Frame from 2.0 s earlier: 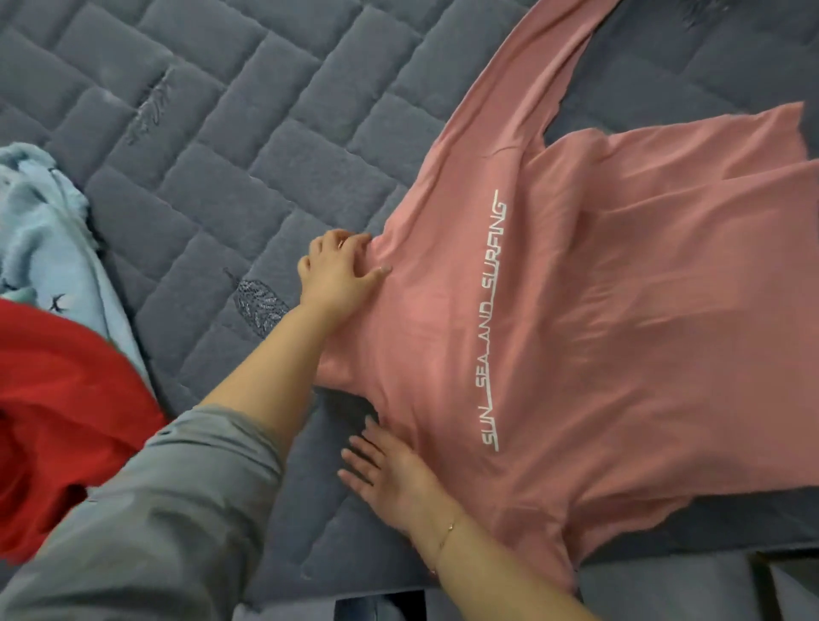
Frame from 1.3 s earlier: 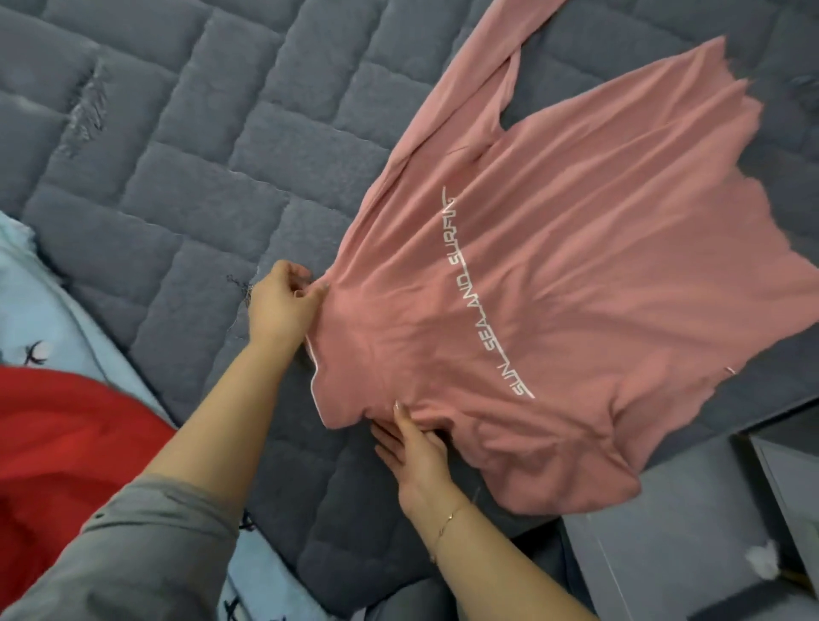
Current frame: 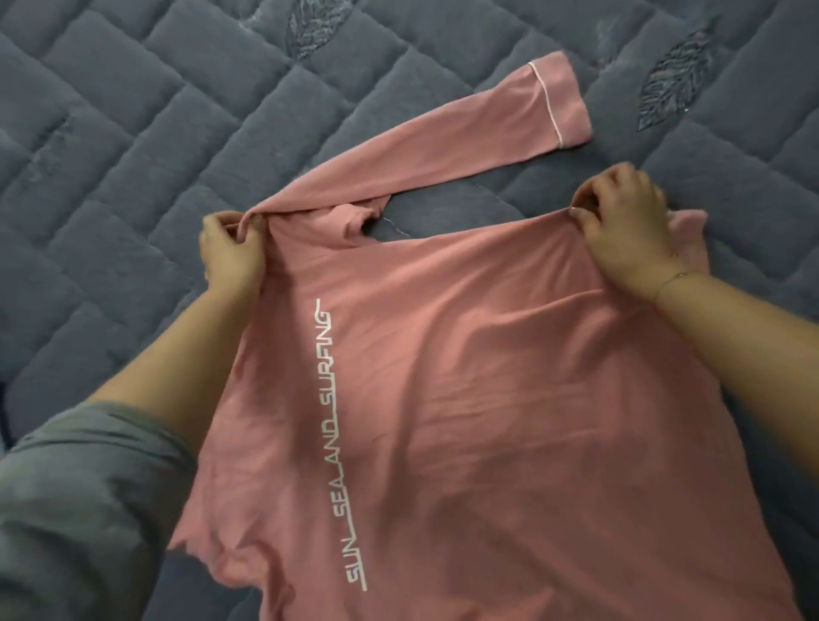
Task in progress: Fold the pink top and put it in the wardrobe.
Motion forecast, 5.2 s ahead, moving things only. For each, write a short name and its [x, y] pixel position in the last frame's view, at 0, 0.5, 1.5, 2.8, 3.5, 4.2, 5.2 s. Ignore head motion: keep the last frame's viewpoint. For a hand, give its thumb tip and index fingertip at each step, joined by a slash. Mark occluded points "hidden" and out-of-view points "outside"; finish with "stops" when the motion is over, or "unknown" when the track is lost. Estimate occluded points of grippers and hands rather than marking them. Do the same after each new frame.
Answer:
pink pajama top: [454, 423] [460, 424] [463, 445] [570, 467] [506, 480] [507, 504] [567, 523]
left hand: [258, 215]/[248, 218] [386, 292]/[358, 245] outside [699, 182]/[695, 181] [555, 424]/[552, 398] [616, 525]/[628, 519] [707, 233]/[684, 226]
right hand: [577, 212]/[581, 201] [577, 309]/[600, 258] outside [772, 618]/[789, 606] [655, 618]/[636, 564] [652, 591]/[662, 536] [786, 591]/[811, 565]

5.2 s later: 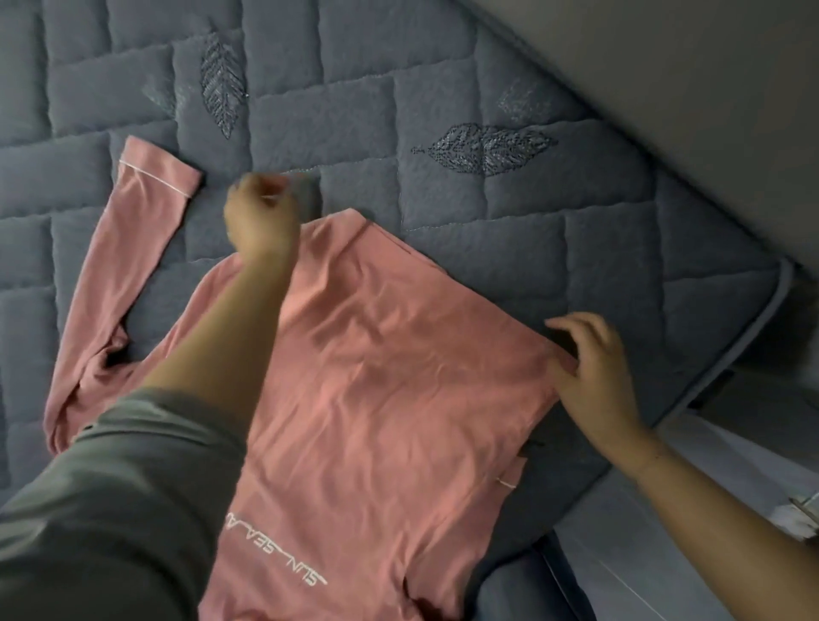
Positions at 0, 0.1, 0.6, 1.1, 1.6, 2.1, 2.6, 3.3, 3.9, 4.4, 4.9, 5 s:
pink pajama top: [346, 448] [337, 443] [318, 431] [326, 445] [320, 418] [317, 402] [306, 422] [304, 411] [247, 411] [270, 392] [273, 408] [279, 404]
left hand: [284, 186]/[281, 188] [282, 200]/[274, 212] [301, 251]/[280, 254] [270, 193]/[262, 162] [319, 290]/[287, 254] [360, 611]/[359, 591] outside outside outside outside outside outside
right hand: [546, 355]/[545, 326] [522, 353]/[519, 315] [441, 343]/[429, 300] [431, 334]/[426, 291] [418, 276]/[416, 231] [496, 578]/[475, 548] outside [492, 406]/[485, 408] [423, 302]/[405, 323] [436, 378]/[444, 376] [464, 318]/[460, 327] [478, 322]/[473, 330]

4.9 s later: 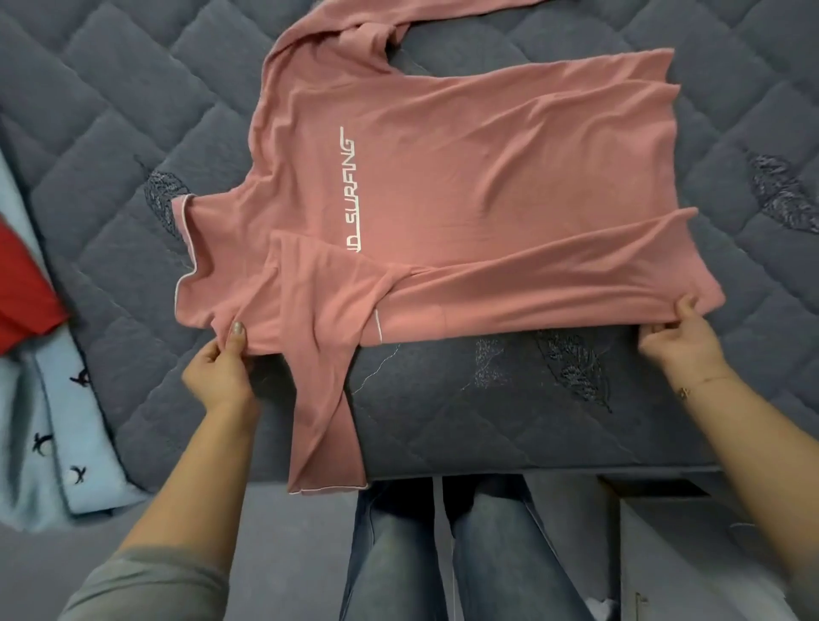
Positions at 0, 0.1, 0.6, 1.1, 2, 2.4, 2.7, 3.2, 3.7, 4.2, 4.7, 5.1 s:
pink pajama top: [454, 211] [457, 214] [448, 209] [429, 214] [433, 206] [428, 201] [429, 200] [440, 209] [440, 210] [435, 257] [449, 305] [449, 305]
left hand: [241, 324]/[245, 340] [249, 323]/[253, 339] [328, 425]/[313, 450] [345, 290]/[348, 267] [342, 262]/[338, 250] [316, 200]/[358, 217] [314, 178]/[348, 179] [350, 300]/[358, 295] [287, 332]/[302, 330] [246, 357]/[247, 351] [309, 429]/[324, 425] [448, 285]/[446, 272]
right hand: [681, 283]/[674, 286] [678, 296]/[671, 297] [506, 390]/[507, 379] [424, 367]/[409, 352] [507, 236]/[510, 245] outside outside [653, 278]/[653, 273] [616, 277]/[594, 284] [630, 316]/[609, 317] [597, 428]/[586, 431] [565, 301]/[564, 288]

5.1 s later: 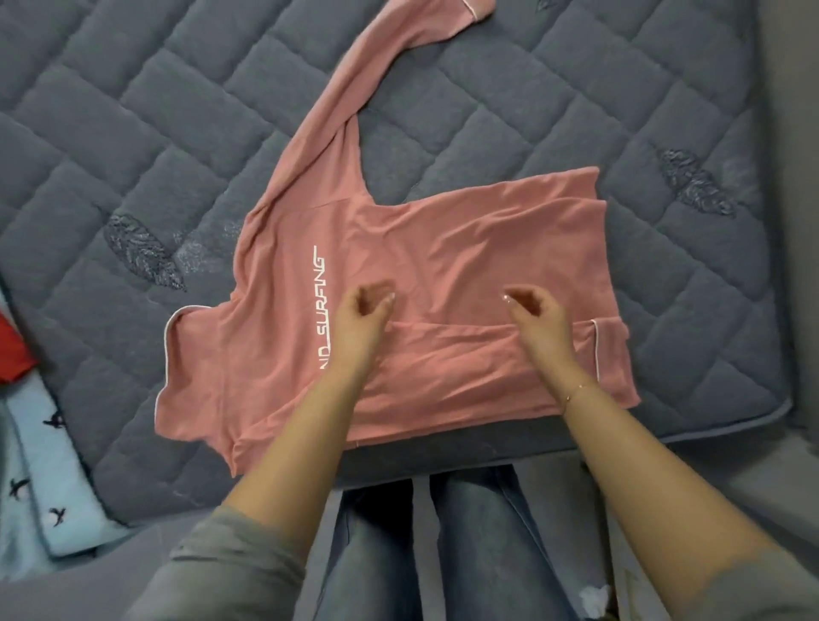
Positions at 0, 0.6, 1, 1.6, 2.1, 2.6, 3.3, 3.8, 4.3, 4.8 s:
pink pajama top: [409, 314] [412, 318] [412, 334] [405, 350] [378, 351] [398, 357] [403, 355] [381, 356] [392, 378] [395, 353]
left hand: [393, 295]/[391, 283] [386, 203]/[366, 201] [392, 240]/[384, 238] [277, 263]/[236, 235] [241, 326]/[237, 312] [212, 321]/[216, 300] [312, 344]/[301, 306] [321, 348]/[307, 363] [285, 354]/[272, 371] [295, 366]/[257, 367]
right hand: [504, 299]/[502, 287] [572, 152]/[571, 149] [615, 272]/[600, 259] [447, 253]/[437, 245] [387, 221]/[384, 220] [412, 280]/[418, 270] [436, 211]/[453, 211] [530, 211]/[526, 221] [600, 418]/[569, 445] [529, 340]/[526, 342]

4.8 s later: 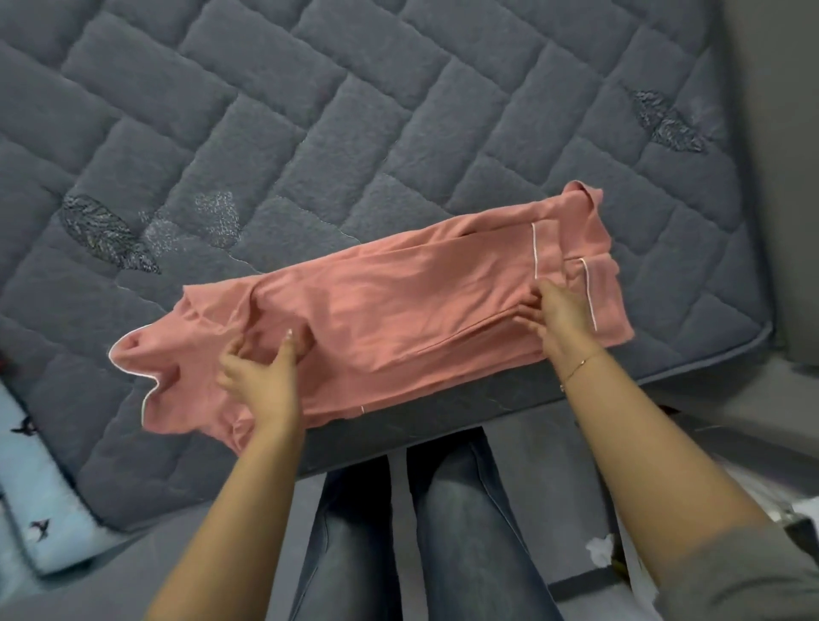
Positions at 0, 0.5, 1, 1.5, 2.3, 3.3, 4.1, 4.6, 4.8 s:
pink pajama top: [390, 320] [392, 315] [386, 316] [384, 309] [389, 323] [394, 317] [402, 312] [418, 310] [428, 308]
left hand: [291, 335]/[249, 342] [283, 283]/[289, 284] [324, 292]/[318, 296] [317, 290]/[301, 289] [295, 317]/[289, 325] [266, 295]/[259, 308] [348, 319]/[349, 326] [437, 372]/[440, 399] [518, 306]/[517, 314]
right hand: [526, 286]/[524, 288] [511, 273]/[516, 282] [462, 266]/[458, 278] [487, 243]/[513, 232] [544, 288]/[553, 287] [571, 237]/[581, 236] [595, 223]/[610, 227] [610, 253]/[619, 251] [642, 291]/[647, 283]

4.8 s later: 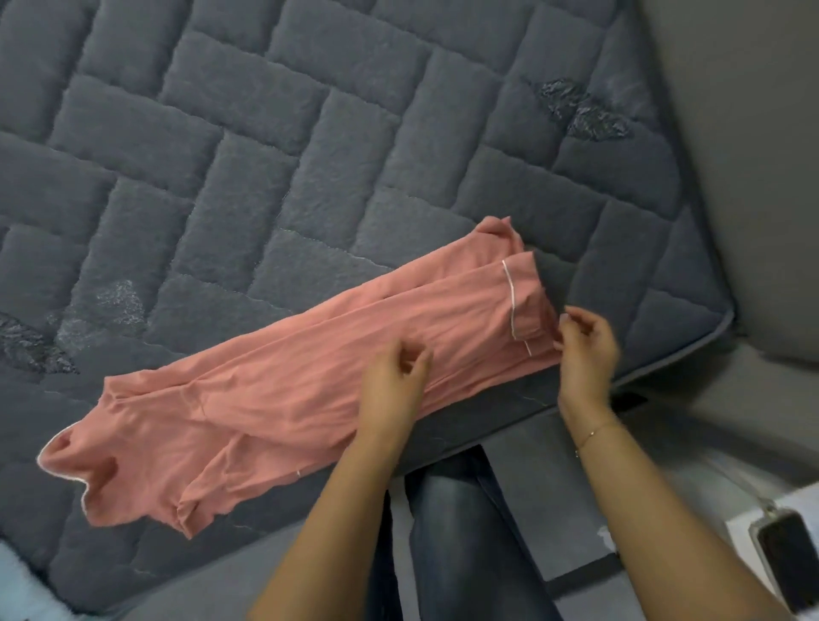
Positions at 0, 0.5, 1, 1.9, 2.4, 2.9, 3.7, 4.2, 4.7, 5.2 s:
pink pajama top: [326, 378] [379, 396] [356, 373] [368, 370] [263, 430] [245, 409] [221, 425] [129, 528] [241, 430] [221, 437]
left hand: [425, 354]/[424, 366] [507, 213]/[492, 236] [501, 218]/[509, 215] [524, 255]/[523, 259] [330, 337]/[343, 319] [63, 453]/[95, 446] [99, 455]/[95, 427] outside [164, 478]/[168, 483] [146, 322]/[140, 307]
right hand: [562, 313]/[565, 304] [542, 340]/[538, 351] [548, 342]/[547, 344] [546, 324]/[535, 320] [375, 436]/[398, 403] [147, 543]/[129, 495] [150, 533]/[126, 501] [164, 459]/[146, 440] [288, 463]/[296, 461] [185, 319]/[230, 322]

